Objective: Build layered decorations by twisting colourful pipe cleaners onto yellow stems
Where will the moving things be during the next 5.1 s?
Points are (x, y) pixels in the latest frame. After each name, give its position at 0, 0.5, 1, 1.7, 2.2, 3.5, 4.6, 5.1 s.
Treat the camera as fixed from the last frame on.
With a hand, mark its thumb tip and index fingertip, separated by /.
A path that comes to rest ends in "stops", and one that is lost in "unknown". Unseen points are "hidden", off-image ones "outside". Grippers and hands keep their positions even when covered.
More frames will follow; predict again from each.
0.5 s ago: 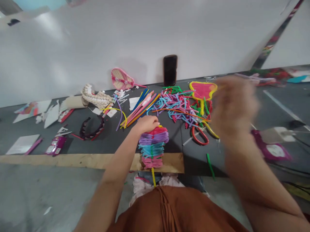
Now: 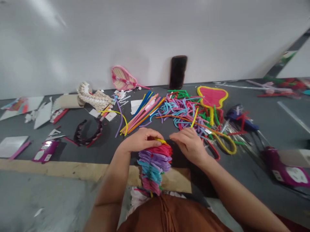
yellow pipe cleaner: (194, 121) (189, 123) (185, 127) (188, 126) (192, 127) (195, 132) (175, 146) (154, 136)
left hand: (163, 144)/(164, 142) (163, 143)/(165, 144) (164, 144)/(166, 145) (166, 145)/(166, 146) (167, 146)/(164, 146) (163, 141)/(161, 145) (156, 141)/(156, 140) (154, 141)/(156, 142)
right hand: (175, 137)/(170, 138) (174, 140)/(167, 141) (171, 143)/(168, 145) (171, 143)/(167, 144) (172, 143)/(167, 145) (171, 144)/(168, 144) (171, 147)/(170, 150) (165, 150)/(163, 153)

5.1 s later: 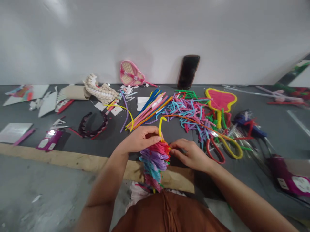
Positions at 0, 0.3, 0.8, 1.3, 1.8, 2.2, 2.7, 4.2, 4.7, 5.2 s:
layered multicolour pipe cleaner decoration: (154, 162) (156, 163) (155, 163) (156, 164) (157, 163) (156, 162) (157, 162) (159, 165) (156, 157) (156, 145)
yellow pipe cleaner: (161, 133) (157, 133) (160, 130) (160, 131) (160, 133) (184, 150) (178, 153) (176, 139) (174, 133) (180, 111)
left hand: (161, 138)/(162, 140) (166, 140)/(166, 141) (165, 137)/(164, 139) (165, 139)/(166, 140) (164, 139)/(166, 141) (165, 137)/(165, 139) (168, 138)/(167, 141) (168, 142)/(171, 140) (163, 134)/(167, 134) (154, 121)/(154, 120)
right hand: (171, 148)/(168, 151) (170, 143)/(166, 144) (172, 152)/(169, 154) (171, 150)/(170, 155) (174, 150)/(173, 154) (203, 157)/(200, 160) (184, 150)/(177, 140) (177, 138)/(175, 141) (178, 136)/(171, 133) (201, 111)/(206, 114)

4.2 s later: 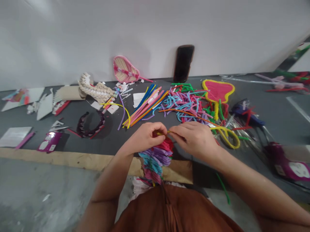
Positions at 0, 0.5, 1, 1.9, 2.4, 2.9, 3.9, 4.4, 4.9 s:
layered multicolour pipe cleaner decoration: (155, 159) (152, 152) (152, 140) (145, 147) (145, 147) (145, 145) (158, 158) stops
yellow pipe cleaner: (172, 133) (169, 128) (174, 105) (134, 127) (141, 98) (147, 91) (153, 102) (156, 126) (160, 136)
left hand: (163, 137)/(167, 134) (158, 129)/(163, 129) (148, 116)/(149, 116) (142, 123)/(146, 122) (142, 125)/(147, 123) (141, 125)/(145, 123) (153, 133)/(154, 130) (155, 135)/(157, 133) (154, 138)/(158, 137)
right hand: (172, 132)/(171, 135) (172, 130)/(166, 127) (195, 104)/(201, 107) (145, 142)/(145, 142) (143, 128)/(144, 129) (147, 129)/(140, 123) (157, 136)/(159, 136) (195, 120)/(188, 118) (167, 144)/(160, 137)

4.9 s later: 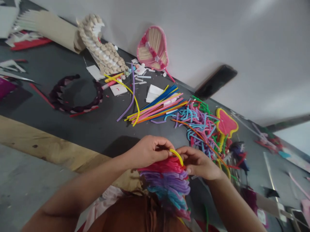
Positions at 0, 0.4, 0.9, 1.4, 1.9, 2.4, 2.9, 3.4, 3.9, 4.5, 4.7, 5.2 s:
layered multicolour pipe cleaner decoration: (167, 182) (170, 187) (170, 186) (168, 185) (169, 186) (169, 185) (168, 187) (169, 190) stops
yellow pipe cleaner: (178, 156) (181, 163) (178, 158) (182, 159) (185, 160) (189, 145) (187, 149) (183, 152) (179, 163) (191, 146) (195, 150) (199, 155)
left hand: (170, 155)/(175, 155) (172, 161)/(177, 163) (174, 161)/(177, 162) (170, 159)/(176, 159) (171, 160)/(176, 162) (170, 160)/(176, 160) (170, 161)/(175, 163) (174, 167)/(175, 166) (171, 168)/(177, 171) (168, 174)/(177, 170) (167, 172)/(176, 168) (167, 172)/(174, 170)
right hand: (187, 171)/(175, 155) (191, 182)/(177, 169) (177, 151)/(176, 155) (184, 159)/(180, 156) (188, 174)/(176, 169) (182, 168)/(181, 167) (182, 166)/(178, 167) (185, 168)/(175, 155) (179, 158)/(174, 160) (178, 166)/(176, 169) (175, 162)/(173, 166) (176, 170)/(176, 175)

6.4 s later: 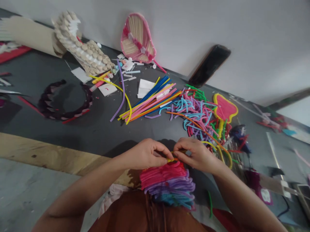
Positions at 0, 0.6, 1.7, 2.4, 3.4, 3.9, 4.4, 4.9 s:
yellow pipe cleaner: (174, 159) (172, 160) (171, 155) (175, 163) (172, 158) (173, 164) (192, 157) (217, 216)
left hand: (168, 164)/(172, 162) (165, 164)/(173, 161) (171, 163)/(171, 164) (167, 162)/(172, 163) (173, 167)/(169, 166) (174, 165)/(169, 165) (177, 164)/(168, 164) (176, 165)/(169, 166)
right hand: (174, 153)/(175, 155) (175, 151)/(174, 154) (172, 151)/(173, 154) (185, 164)/(181, 167) (176, 154)/(174, 156) (182, 165)/(178, 169) (205, 143)/(197, 141) (211, 166)/(198, 162)

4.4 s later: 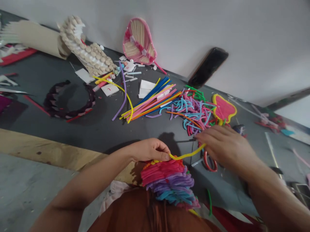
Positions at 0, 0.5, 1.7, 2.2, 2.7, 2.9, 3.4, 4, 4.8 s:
layered multicolour pipe cleaner decoration: (169, 183) (168, 183) (169, 184) (169, 183) (169, 184) (169, 183) (172, 187) (173, 185) (171, 190)
yellow pipe cleaner: (191, 154) (214, 208) (198, 203) (202, 194) (201, 194) (203, 200) (200, 218) (179, 167) (181, 181)
left hand: (176, 160)/(168, 161) (176, 161)/(169, 163) (175, 161)/(169, 163) (174, 162)/(170, 165) (173, 163)/(170, 164) (172, 165)/(171, 165) (173, 171)/(170, 170) (173, 162)/(168, 164) (173, 167)/(172, 169)
right hand: (204, 140)/(196, 139) (209, 161)/(197, 158) (184, 164)/(177, 164) (184, 165)/(171, 165) (181, 158)/(173, 152) (177, 162)/(171, 160) (174, 171)/(170, 172) (194, 153)/(184, 150) (184, 188)/(179, 177)

